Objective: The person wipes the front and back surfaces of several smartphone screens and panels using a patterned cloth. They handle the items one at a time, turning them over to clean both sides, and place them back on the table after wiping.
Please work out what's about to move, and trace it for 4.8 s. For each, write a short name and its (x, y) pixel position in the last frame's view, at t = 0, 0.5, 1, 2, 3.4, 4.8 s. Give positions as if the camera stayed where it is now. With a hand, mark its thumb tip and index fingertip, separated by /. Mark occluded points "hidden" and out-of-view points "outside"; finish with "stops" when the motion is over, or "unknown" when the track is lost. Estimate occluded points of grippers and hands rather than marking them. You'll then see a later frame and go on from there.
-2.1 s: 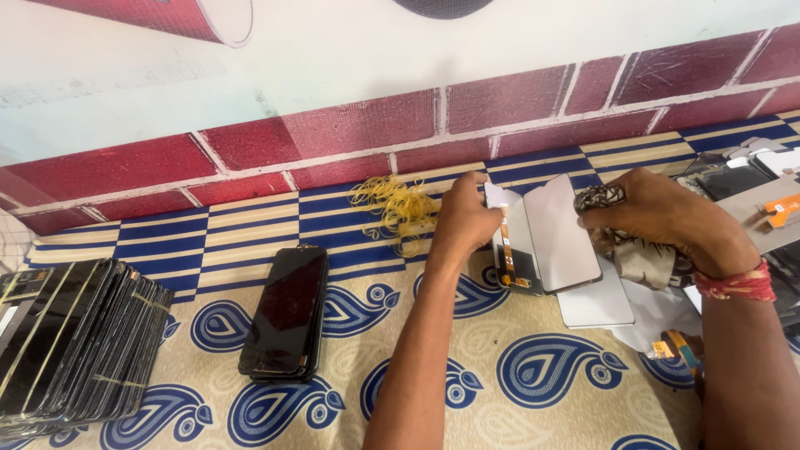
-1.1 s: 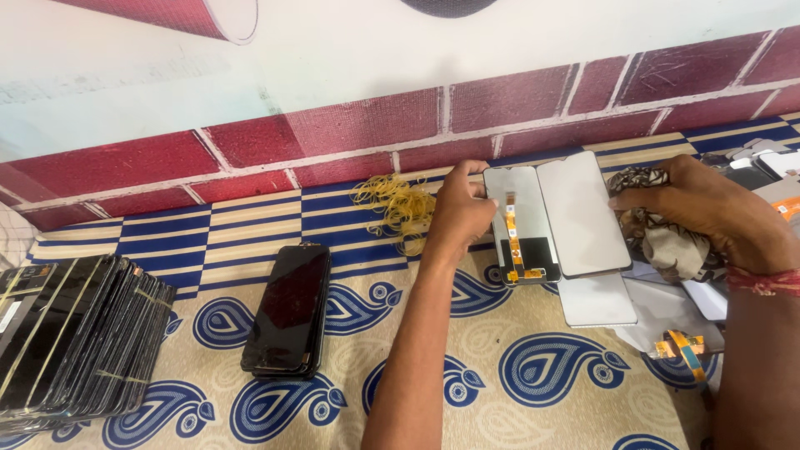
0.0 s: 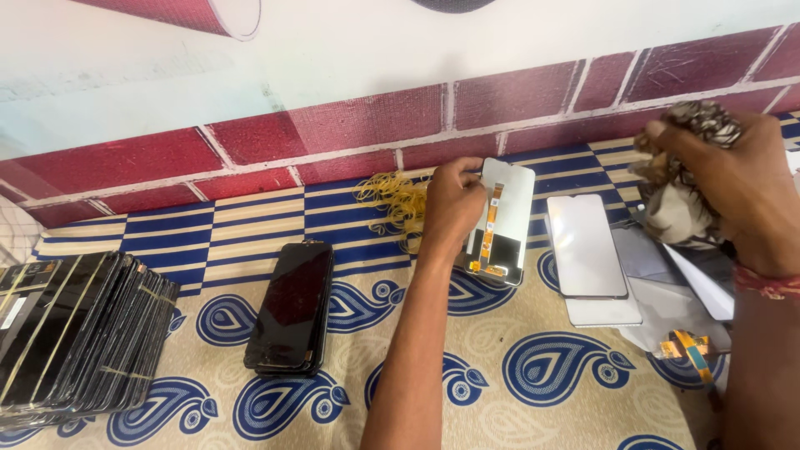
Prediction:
black phone screen with orange flex cable: (499, 222) (493, 208) (498, 202) (494, 194) (452, 242) (429, 244)
brown and white patterned cloth: (682, 175) (571, 186) (509, 212) (547, 200) (532, 172) (420, 211)
left hand: (483, 189)/(483, 162) (469, 171)/(469, 150) (479, 173)/(488, 138) (467, 159)/(466, 135) (427, 203)/(481, 210) (390, 203)/(433, 194)
right hand: (655, 131)/(654, 135) (580, 158)/(575, 130) (506, 216)/(504, 175) (521, 185)/(536, 157) (531, 170)/(564, 132) (430, 261)/(424, 202)

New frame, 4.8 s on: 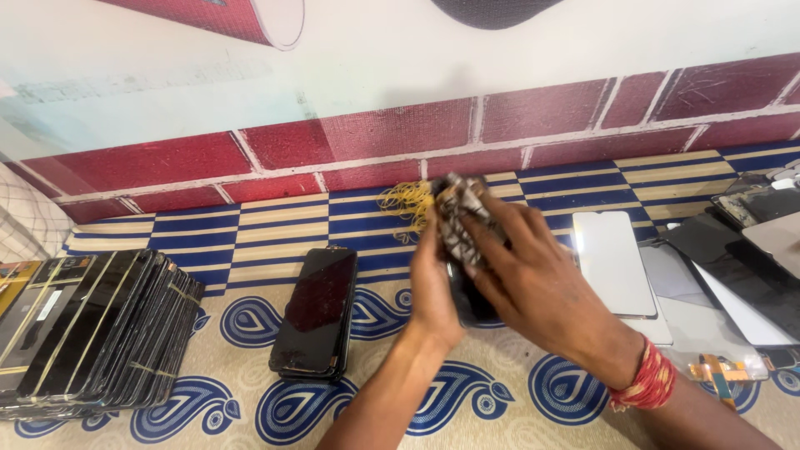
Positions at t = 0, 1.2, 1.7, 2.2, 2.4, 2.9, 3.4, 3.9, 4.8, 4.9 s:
black phone screen with orange flex cable: (468, 256) (478, 258) (477, 250) (412, 219) (403, 223) (450, 231) (483, 257) (496, 257) (447, 226) (458, 231)
brown and white patterned cloth: (462, 222) (485, 215) (489, 205) (448, 278) (448, 285) (455, 273) (484, 240) (513, 197) (465, 287) (463, 280)
left hand: (431, 214)/(473, 207) (444, 211)/(495, 212) (446, 211)/(492, 208) (365, 201)/(424, 197) (350, 203)/(407, 193) (410, 222)/(467, 215) (448, 218)/(489, 216) (468, 215)/(519, 221) (406, 204)/(465, 208) (419, 207)/(474, 223)
right hand: (470, 273)/(467, 214) (508, 265)/(486, 208) (509, 255)/(492, 194) (487, 309)/(436, 274) (487, 313)/(438, 285) (498, 300)/(450, 265) (521, 273)/(480, 223) (536, 244)/(517, 183) (509, 303)/(461, 279) (500, 301)/(460, 267)

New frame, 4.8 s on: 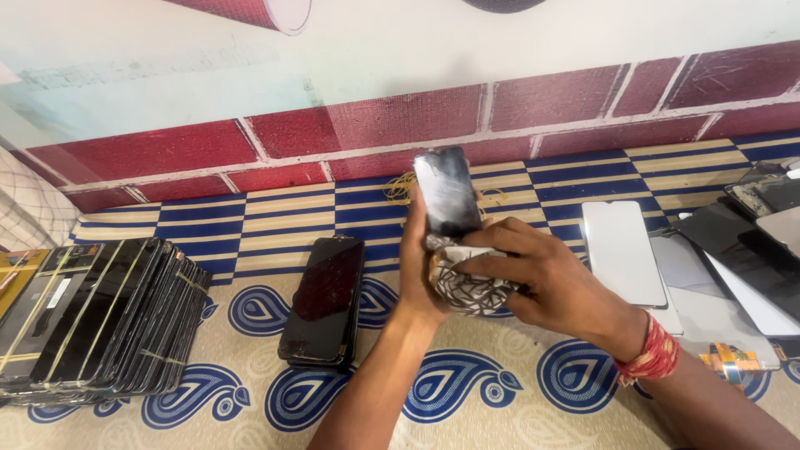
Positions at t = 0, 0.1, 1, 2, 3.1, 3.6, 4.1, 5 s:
black phone screen with orange flex cable: (451, 215) (463, 220) (495, 246) (499, 260) (507, 267) (486, 254) (477, 244) (486, 261)
brown and white patterned cloth: (470, 276) (468, 269) (554, 171) (554, 221) (561, 225) (536, 223) (518, 231) (500, 217)
left hand: (409, 193)/(470, 197) (422, 196)/(478, 212) (465, 205)/(523, 206) (487, 212)/(539, 221) (496, 217)/(545, 225) (470, 210)/(503, 200) (449, 197)/(503, 192) (464, 215)/(508, 209)
right hand: (514, 293)/(465, 268) (505, 290)/(464, 256) (562, 212)/(566, 161) (520, 218)/(529, 182) (545, 199)/(536, 179) (499, 239)/(538, 184) (481, 256)/(523, 187) (503, 261)/(529, 196)

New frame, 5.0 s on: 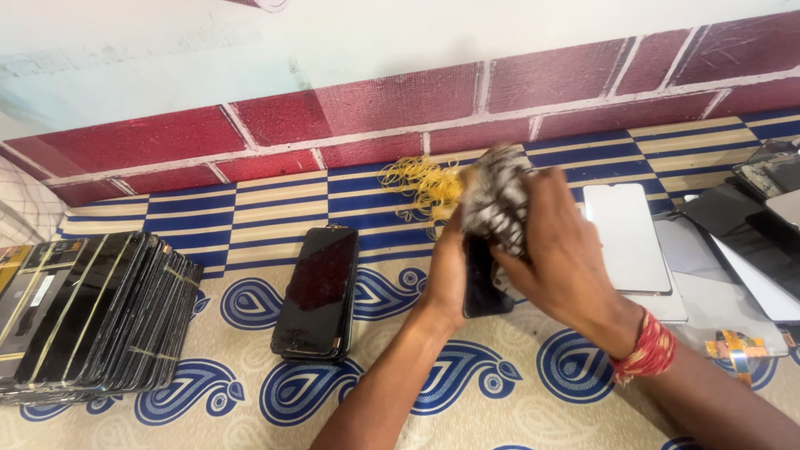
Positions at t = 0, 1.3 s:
black phone screen with orange flex cable: (484, 250) (451, 214)
brown and white patterned cloth: (498, 204) (461, 259)
left hand: (460, 202)/(506, 195) (406, 186)/(456, 186)
right hand: (500, 250)/(527, 181) (484, 295)/(459, 239)

